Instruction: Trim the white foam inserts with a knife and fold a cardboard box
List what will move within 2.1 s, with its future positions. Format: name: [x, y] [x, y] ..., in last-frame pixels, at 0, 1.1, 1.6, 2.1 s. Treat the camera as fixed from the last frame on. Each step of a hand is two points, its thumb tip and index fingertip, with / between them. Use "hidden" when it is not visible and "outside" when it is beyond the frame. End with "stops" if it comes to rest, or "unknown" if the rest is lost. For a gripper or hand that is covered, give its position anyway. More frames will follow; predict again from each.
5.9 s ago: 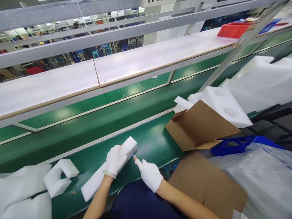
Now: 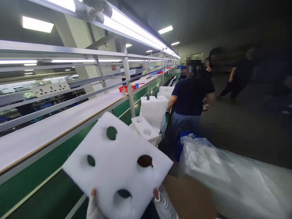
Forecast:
white foam insert with four holes: [118, 165] [95, 108] [88, 110] [88, 110]
right hand: [155, 187]/[145, 165] [95, 100]/[100, 97] unknown

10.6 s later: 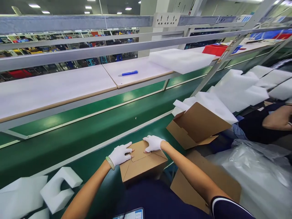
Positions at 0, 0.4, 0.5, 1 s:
left hand: [132, 156]/[132, 150] [131, 150]/[130, 143] [125, 145]/[126, 144] [109, 147]/[121, 149]
right hand: [145, 151]/[144, 140] [145, 152]/[146, 141] [150, 151]/[150, 142] [164, 140]/[154, 140]

